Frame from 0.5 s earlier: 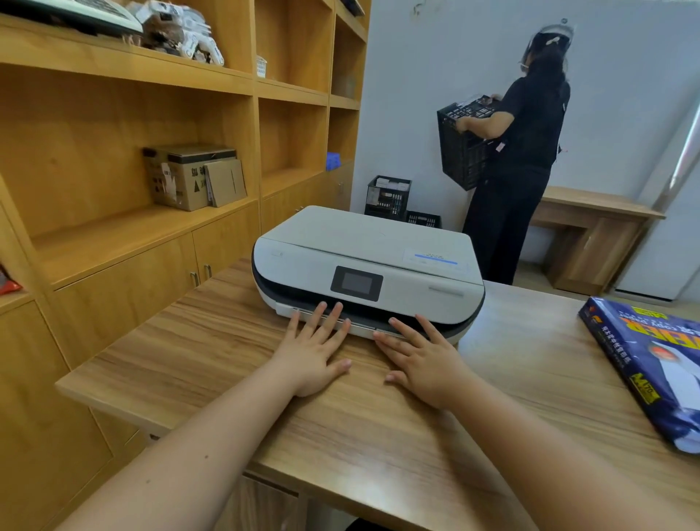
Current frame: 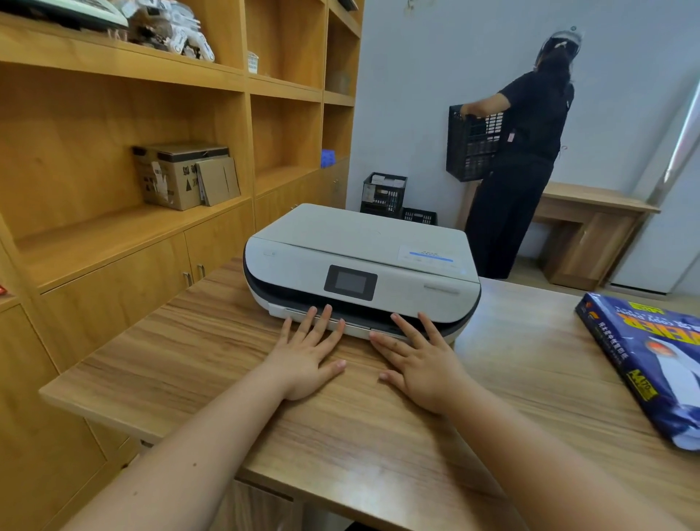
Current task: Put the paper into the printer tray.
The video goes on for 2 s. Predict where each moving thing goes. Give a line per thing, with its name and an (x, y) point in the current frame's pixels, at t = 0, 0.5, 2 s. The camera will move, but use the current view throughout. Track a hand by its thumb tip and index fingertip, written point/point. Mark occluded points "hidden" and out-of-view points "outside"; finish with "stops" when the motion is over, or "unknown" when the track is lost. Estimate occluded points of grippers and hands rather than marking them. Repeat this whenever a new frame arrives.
right hand: (378, 370)/(371, 333) (380, 367)/(372, 332) (387, 374)/(382, 347)

